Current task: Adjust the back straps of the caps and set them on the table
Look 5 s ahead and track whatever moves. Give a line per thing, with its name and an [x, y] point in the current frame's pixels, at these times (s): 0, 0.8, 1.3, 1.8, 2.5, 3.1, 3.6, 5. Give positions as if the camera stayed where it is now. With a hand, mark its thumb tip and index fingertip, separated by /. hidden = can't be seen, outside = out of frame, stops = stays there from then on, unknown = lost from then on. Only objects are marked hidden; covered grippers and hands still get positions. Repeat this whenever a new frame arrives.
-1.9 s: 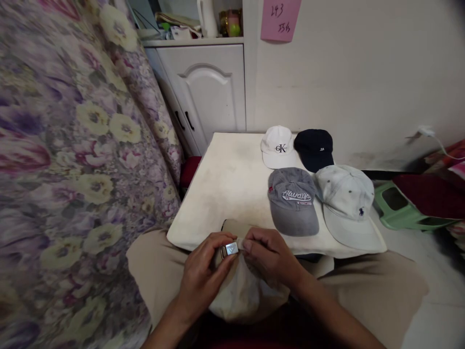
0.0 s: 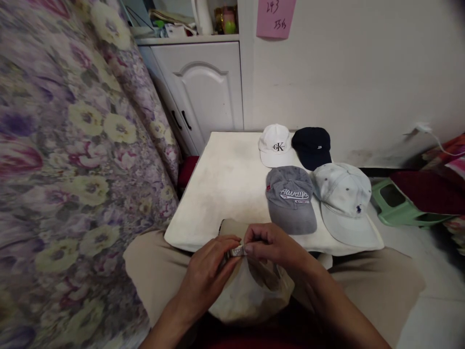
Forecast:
beige baseball cap: [247, 281] [245, 280] [243, 280] [238, 277] [234, 280] [228, 281] [232, 283] [237, 284]
left hand: [236, 256]/[241, 247] [235, 252]/[238, 242] [234, 252]/[235, 243] [224, 251]/[226, 244] [224, 254]/[225, 251] [217, 255]/[214, 252] [222, 258]/[221, 251] [229, 259]/[231, 250]
right hand: [244, 251]/[249, 253] [243, 241]/[249, 242] [241, 240]/[248, 242] [241, 236]/[246, 236] [228, 248]/[235, 248] [234, 242]/[236, 241] [232, 251]/[233, 250] [234, 248]/[237, 249]

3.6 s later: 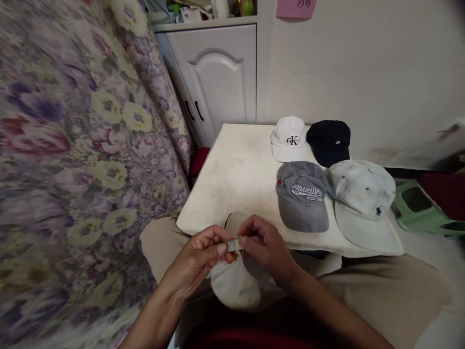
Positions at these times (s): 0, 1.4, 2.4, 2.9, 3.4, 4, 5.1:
beige baseball cap: [240, 271] [245, 273] [252, 270] [253, 272] [253, 273] stops
left hand: [231, 247]/[230, 240] [237, 248]/[239, 240] [244, 246]/[243, 240] [247, 247]/[246, 242] [249, 249]/[248, 242] [250, 252]/[249, 244] [254, 255]/[257, 240]
right hand: [241, 241]/[242, 240] [242, 238]/[246, 239] [250, 238]/[252, 238] [252, 239]/[254, 239] [254, 240]/[257, 240] [257, 242]/[258, 240] [253, 250]/[256, 241]

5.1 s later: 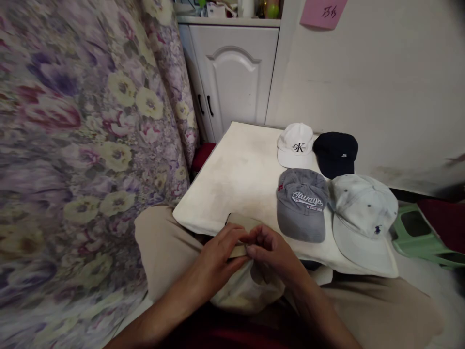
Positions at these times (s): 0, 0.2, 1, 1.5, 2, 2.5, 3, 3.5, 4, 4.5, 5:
left hand: [247, 255]/[253, 241] [249, 259]/[257, 240] [241, 259]/[248, 249] [243, 257]/[250, 247] [244, 245]/[235, 264] [250, 260]/[248, 267] [243, 247]/[235, 267] [247, 252]/[235, 264] [249, 255]/[239, 267] [251, 259]/[242, 266] [254, 261]/[243, 269]
right hand: [247, 250]/[251, 242] [247, 253]/[254, 240] [254, 264]/[255, 249] [253, 263]/[253, 246] [251, 269]/[245, 254] [251, 264]/[247, 254] [250, 260]/[244, 256] [251, 261]/[248, 256] [248, 263]/[250, 258] [246, 269]/[250, 261] [240, 275]/[255, 265]

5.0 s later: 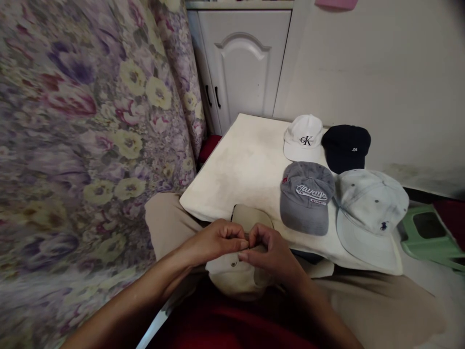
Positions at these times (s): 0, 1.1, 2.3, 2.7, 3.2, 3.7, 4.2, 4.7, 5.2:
beige baseball cap: [242, 265] [243, 264] [241, 260] [252, 261] stops
left hand: [252, 245]/[242, 252] [245, 245]/[239, 252] [249, 236]/[247, 231] [239, 265]/[243, 248] [246, 251]/[245, 247] [252, 245]/[251, 250] [250, 242]/[250, 246] [252, 234]/[243, 248] [256, 231]/[239, 242]
right hand: [239, 257]/[254, 250] [257, 241]/[259, 240] [270, 253]/[264, 224] [276, 242]/[276, 232] [260, 252]/[263, 236] [263, 253]/[260, 244] [262, 251]/[257, 241] [263, 243]/[262, 232] [260, 241]/[261, 233]

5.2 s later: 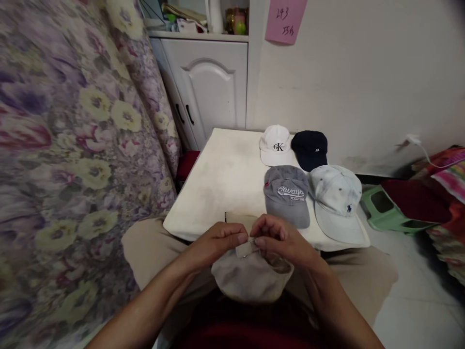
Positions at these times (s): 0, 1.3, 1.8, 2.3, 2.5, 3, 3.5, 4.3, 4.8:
beige baseball cap: [251, 266] [252, 267] [252, 270] [253, 270] [255, 270] [252, 270] [257, 273] [259, 267] [258, 266]
left hand: [251, 236]/[237, 251] [249, 244]/[248, 255] [248, 242]/[247, 256] [249, 244]/[248, 258] [250, 261]/[250, 257] [248, 253]/[245, 258] [248, 277]/[251, 259] [255, 258]/[256, 241] [253, 256]/[255, 243]
right hand: [255, 244]/[255, 237] [253, 256]/[252, 243] [252, 261]/[251, 253] [250, 261]/[253, 258] [253, 252]/[255, 251] [250, 264]/[250, 259] [254, 256]/[258, 257] [258, 242]/[260, 246] [258, 243]/[263, 245]

